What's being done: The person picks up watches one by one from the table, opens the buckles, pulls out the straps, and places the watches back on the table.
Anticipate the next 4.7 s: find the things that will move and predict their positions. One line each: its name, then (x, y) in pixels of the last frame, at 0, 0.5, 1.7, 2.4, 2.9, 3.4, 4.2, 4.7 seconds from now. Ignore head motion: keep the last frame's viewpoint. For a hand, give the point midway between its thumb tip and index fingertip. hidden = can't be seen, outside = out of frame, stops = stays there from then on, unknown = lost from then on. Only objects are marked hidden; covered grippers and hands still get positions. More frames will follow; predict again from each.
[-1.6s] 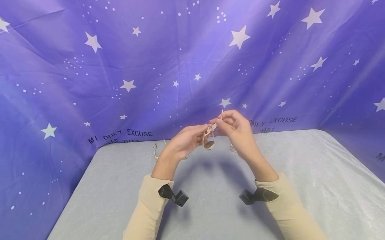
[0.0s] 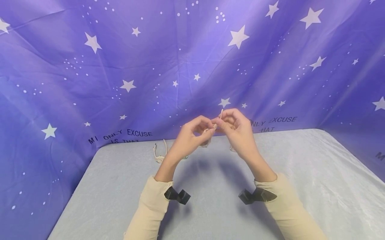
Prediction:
cream wristwatch: (208, 137) (208, 134) (208, 132) (209, 131) (208, 131) (207, 129) (206, 127) (205, 126)
left hand: (216, 131) (211, 128) (211, 126) (210, 125) (207, 123) (204, 122) (199, 120) (193, 115)
right hand: (221, 120) (222, 118) (213, 126) (216, 125) (216, 125) (218, 124) (219, 123) (221, 122)

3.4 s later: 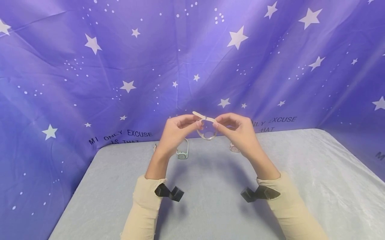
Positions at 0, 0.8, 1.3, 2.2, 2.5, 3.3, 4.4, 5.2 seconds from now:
cream wristwatch: (207, 129) (206, 127) (205, 126) (205, 127) (205, 129) (204, 142) (203, 150) (204, 150)
left hand: (204, 122) (199, 120) (193, 115) (194, 115) (194, 115) (200, 132) (197, 140) (198, 142)
right hand: (218, 124) (218, 123) (221, 122) (220, 120) (220, 118) (214, 131) (212, 140) (212, 141)

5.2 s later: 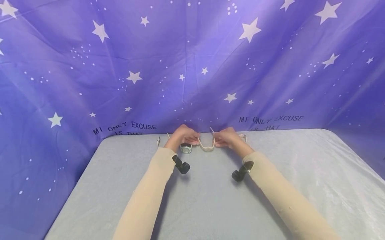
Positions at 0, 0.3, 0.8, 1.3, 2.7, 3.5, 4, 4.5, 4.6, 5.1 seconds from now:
cream wristwatch: (208, 146) (207, 146) (208, 147) (208, 147) hidden hidden (223, 144) stops
left hand: (202, 137) (202, 137) (202, 137) (202, 138) (234, 135) (235, 135) (238, 138) (241, 141) stops
right hand: (216, 137) (216, 137) (217, 138) (217, 139) (257, 134) (254, 137) (254, 137) (251, 139) (250, 139) (246, 140)

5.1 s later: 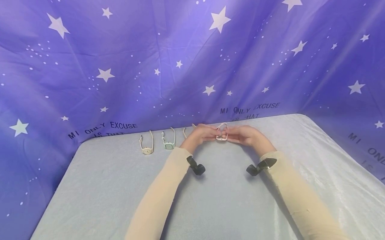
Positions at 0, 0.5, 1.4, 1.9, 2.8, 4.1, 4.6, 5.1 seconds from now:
pink wristwatch: (222, 133) (211, 124) (188, 127) (189, 126) (191, 126) (190, 135) stops
left hand: (224, 132) (211, 124) (186, 128) (189, 126) (189, 126) (194, 130) stops
right hand: (227, 131) (218, 122) (199, 124) (199, 122) (200, 122) (198, 124) stops

